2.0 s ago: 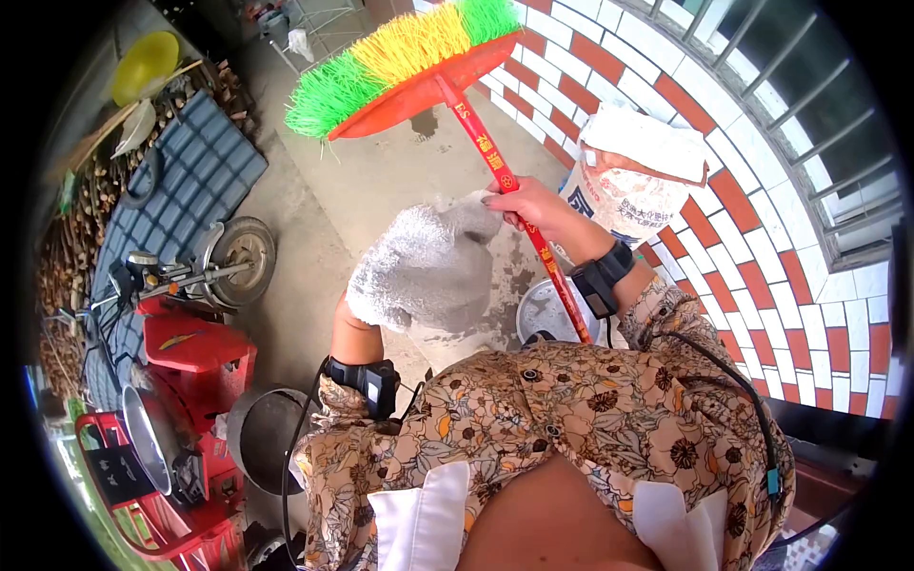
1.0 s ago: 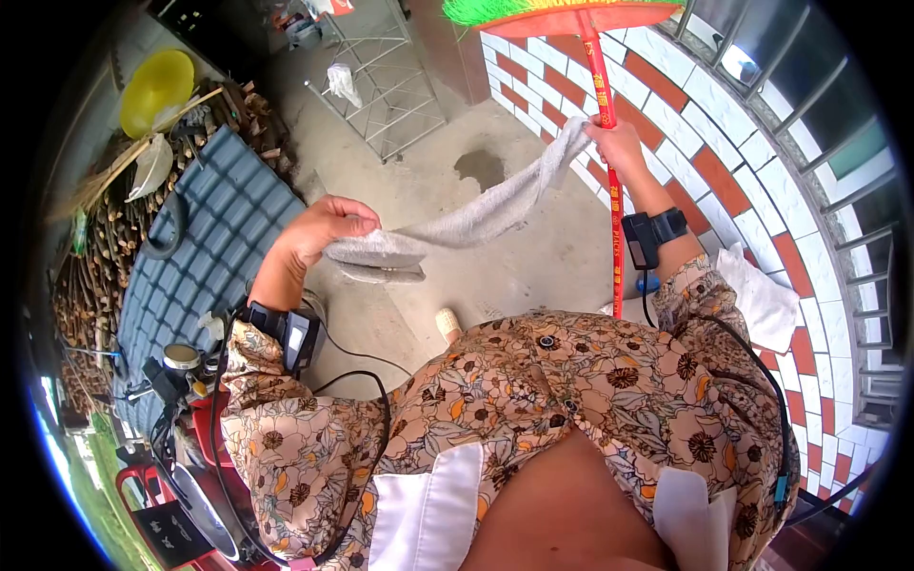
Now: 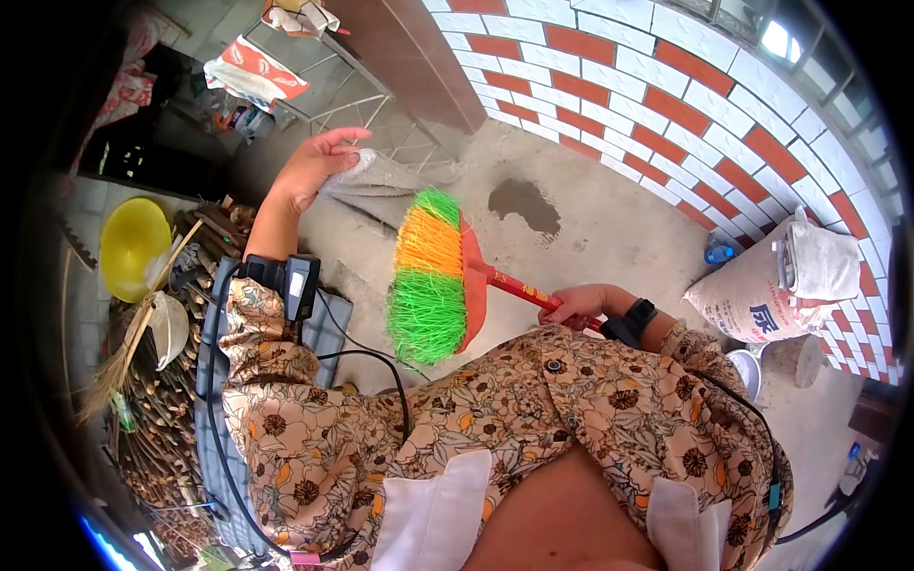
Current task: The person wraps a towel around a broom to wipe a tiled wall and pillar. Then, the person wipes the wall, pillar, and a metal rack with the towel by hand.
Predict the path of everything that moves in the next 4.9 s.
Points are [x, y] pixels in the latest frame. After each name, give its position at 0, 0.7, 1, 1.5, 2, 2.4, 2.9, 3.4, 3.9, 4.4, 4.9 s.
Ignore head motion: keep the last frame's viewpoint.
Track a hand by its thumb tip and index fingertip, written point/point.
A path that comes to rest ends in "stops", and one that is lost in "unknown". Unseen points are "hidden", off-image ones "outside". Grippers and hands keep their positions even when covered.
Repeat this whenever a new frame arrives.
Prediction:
red broom with green and yellow bristles: [511, 285] [528, 234] [549, 203] [624, 117] [544, 87] [459, 139] [480, 78] [504, 18] outside outside outside
light grey towel: [374, 174] [449, 149] [494, 103] outside [487, 5] [374, 60] outside outside outside hidden hidden
left hand: [356, 161]/[368, 133] [352, 176]/[363, 156] [339, 120]/[334, 115] [346, 59]/[353, 46] outside outside outside outside [431, 90]/[440, 86] [429, 61]/[420, 73] [436, 13]/[430, 22]
right hand: [544, 324]/[558, 324] [540, 269]/[556, 281] [560, 234]/[576, 245] [605, 125]/[613, 146] [520, 83]/[537, 82] [439, 138]/[455, 133] [461, 85]/[476, 94] [478, 30]/[490, 46] outside outside unknown

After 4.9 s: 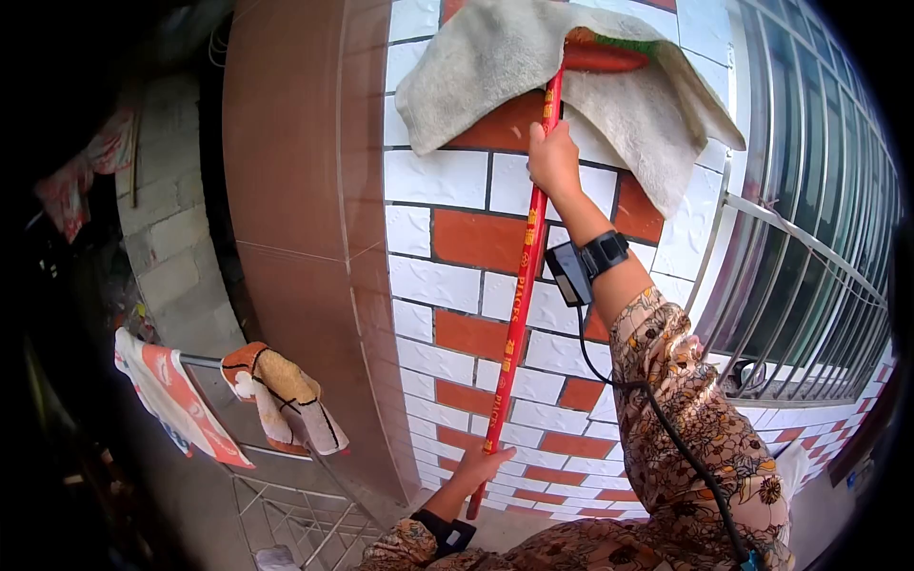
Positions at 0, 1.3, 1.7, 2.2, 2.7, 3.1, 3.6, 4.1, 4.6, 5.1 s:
red broom with green and yellow bristles: [536, 221] [439, 323] [500, 93] [612, 258] [692, 126] [656, 218] [614, 276] [645, 38] [549, 57] [471, 24]
light grey towel: [550, 50] [451, 217] outside [657, 107] outside [687, 78] [650, 76] hidden outside outside
left hand: [511, 451]/[498, 461] [436, 538]/[427, 542] [478, 358]/[457, 361] [508, 494]/[493, 494] [637, 400]/[612, 397] [587, 476]/[574, 479] [512, 545]/[496, 552] [530, 532]/[510, 537] [527, 429]/[514, 440] [510, 307]/[498, 324]
right hand: [532, 127]/[546, 135] [416, 355]/[431, 338] [501, 40]/[527, 38] [586, 284]/[603, 280] [671, 54]/[677, 60] [643, 254]/[655, 245] [571, 322]/[592, 316] [616, 74]/[613, 67] [528, 95]/[554, 99] [470, 61]/[489, 55]

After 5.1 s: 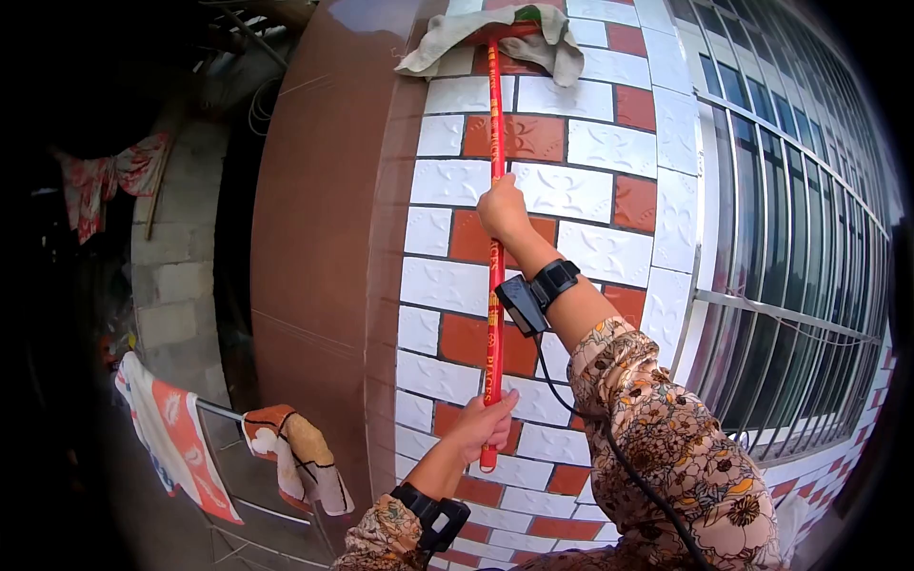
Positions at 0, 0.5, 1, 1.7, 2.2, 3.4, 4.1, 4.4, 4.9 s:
red broom with green and yellow bristles: [497, 164] [488, 252] [631, 169] [675, 202] [678, 186] [473, 463] [477, 531] [491, 520] outside
light grey towel: [493, 31] [477, 76] outside [677, 61] [696, 35] [571, 360] [479, 444] [547, 426] [457, 540]
left hand: [514, 394]/[504, 408] [507, 517]/[488, 524] [637, 358]/[619, 366] [630, 478]/[611, 475] [690, 352]/[677, 359] outside outside outside unknown
right hand: [490, 192]/[504, 186] [477, 290]/[495, 280] [614, 134]/[628, 132] [651, 232]/[665, 227] [652, 136]/[660, 135] [481, 363]/[500, 351] [474, 494]/[485, 489] [491, 467]/[502, 463] outside

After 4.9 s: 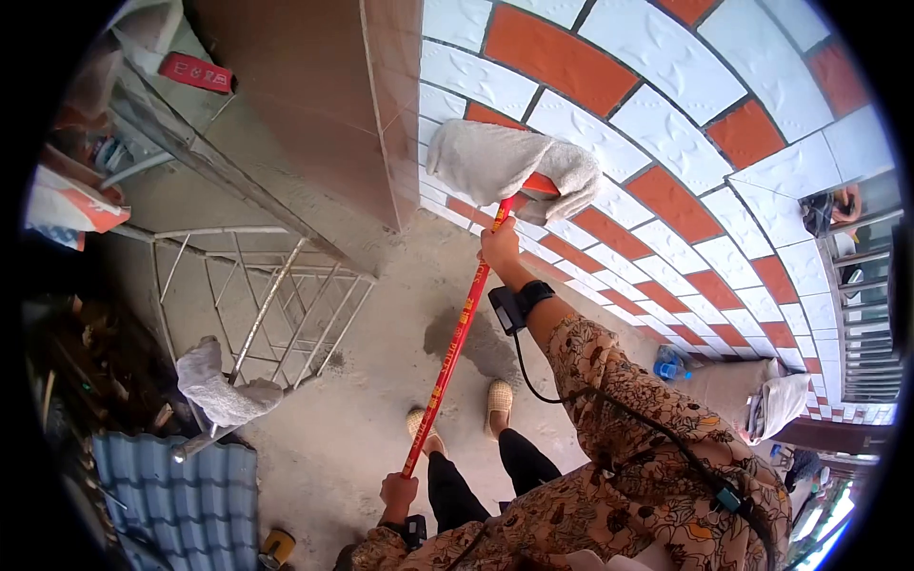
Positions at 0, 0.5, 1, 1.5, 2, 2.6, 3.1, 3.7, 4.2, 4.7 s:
red broom with green and yellow bristles: [478, 283] [481, 224] [444, 283] [467, 209] [472, 228] [474, 270] [536, 322] [476, 293] [598, 333] [536, 304]
light grey towel: [511, 164] [510, 52] [448, 171] [490, 32] [491, 89] [504, 139] [633, 186] [499, 187] [704, 245] [612, 189]
left hand: [413, 480]/[406, 479] [423, 454]/[414, 457] [440, 464]/[431, 465] [443, 455]/[434, 456] [438, 432]/[431, 435] [403, 475]/[400, 472] [405, 493]/[401, 488] [372, 480]/[365, 479] [390, 445]/[386, 443] [390, 487]/[381, 486]
right hand: [487, 228]/[500, 225] [482, 140]/[500, 136] [444, 231]/[452, 222] [442, 141]/[453, 130] [455, 177]/[461, 169] [481, 220]/[490, 219] [560, 255]/[569, 255] [490, 246]/[496, 242] [633, 282]/[637, 286] [597, 259]/[600, 258]

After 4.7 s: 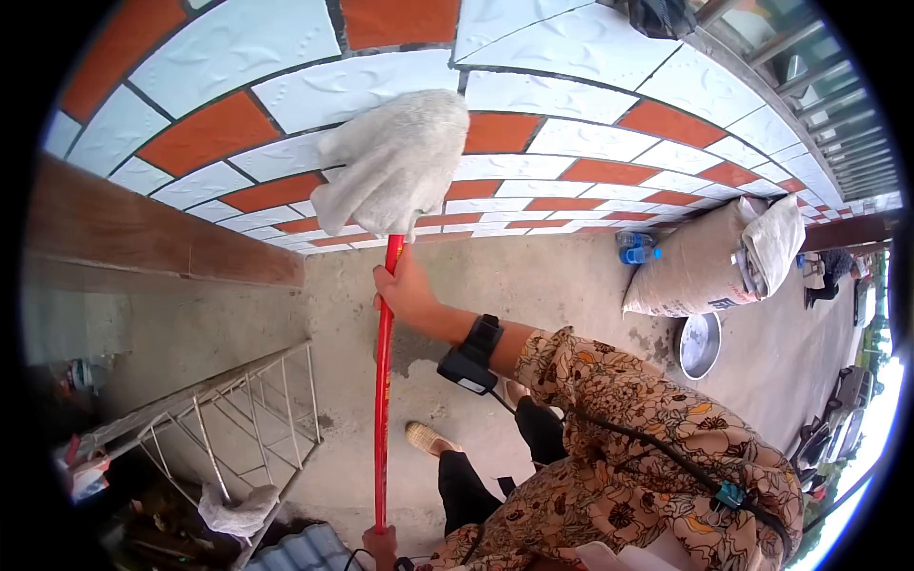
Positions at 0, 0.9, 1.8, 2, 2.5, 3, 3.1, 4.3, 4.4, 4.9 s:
red broom with green and yellow bristles: [386, 325] [328, 330] [390, 328] [336, 336] [512, 288] [356, 333] [332, 338] [363, 383] [372, 400] [416, 423]
light grey towel: [397, 157] [329, 105] [439, 184] [324, 203] [596, 214] [352, 212] [307, 229] [306, 274] [325, 297] [245, 120]
left hand: [383, 522]/[378, 523] [373, 539]/[366, 543] [376, 507]/[373, 507] [388, 510]/[384, 513] [386, 405]/[382, 406] [395, 490]/[395, 493] [396, 493]/[397, 495] [421, 486]/[422, 490] [420, 501]/[420, 504] [427, 515]/[428, 518]
right hand: [385, 268]/[396, 258] [315, 258]/[337, 247] [390, 263]/[404, 260] [321, 285]/[331, 280] [550, 232]/[550, 238] [333, 288]/[342, 282] [304, 296]/[313, 288] [418, 238]/[410, 217] [417, 215]/[409, 199] [198, 107]/[206, 101]

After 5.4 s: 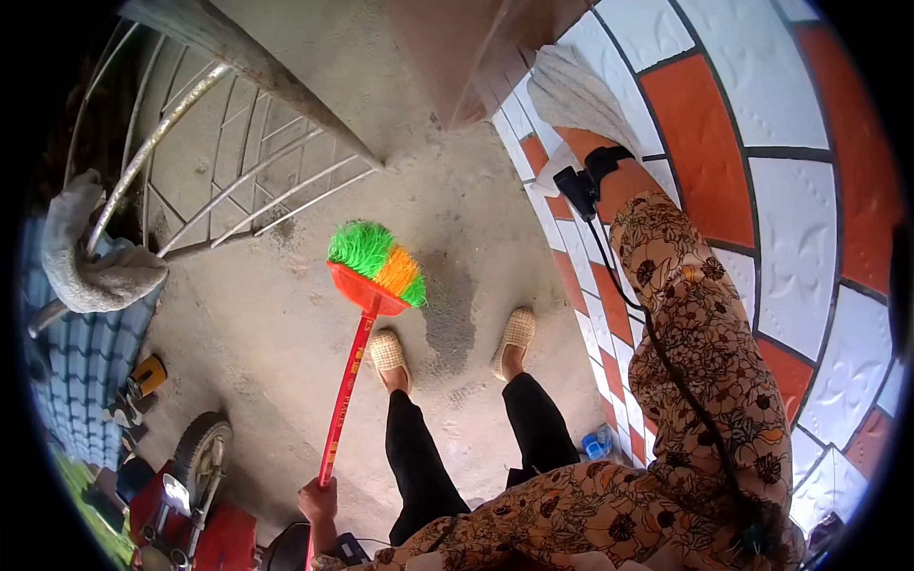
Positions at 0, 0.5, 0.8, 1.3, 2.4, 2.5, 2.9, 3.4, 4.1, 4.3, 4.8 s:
red broom with green and yellow bristles: [354, 364] [328, 368] [343, 368] [347, 379] [683, 407] [714, 431] [736, 489] [786, 414] [714, 235] [718, 218] [689, 219]
light grey towel: [574, 97] [612, 243] [549, 109] [579, 258] [634, 519] [646, 524] [658, 517] [690, 481] [779, 400] [782, 382] [775, 368]
left hand: [330, 480]/[325, 486] [329, 486]/[325, 493] [328, 486]/[326, 494] [332, 491]/[329, 499] [579, 475]/[574, 462] [623, 478]/[621, 469] [666, 510]/[673, 508] [688, 483]/[692, 481] [588, 424]/[586, 429] [597, 433]/[596, 439] [591, 442]/[589, 452]
right hand: [551, 123]/[554, 101] [583, 219]/[582, 207] [536, 115]/[535, 107] [568, 233]/[574, 229] [636, 525]/[636, 512] [658, 521]/[657, 511] [674, 513]/[674, 504] [701, 477]/[696, 469] [780, 408]/[785, 399] [789, 356]/[789, 364] [775, 348]/[779, 352]

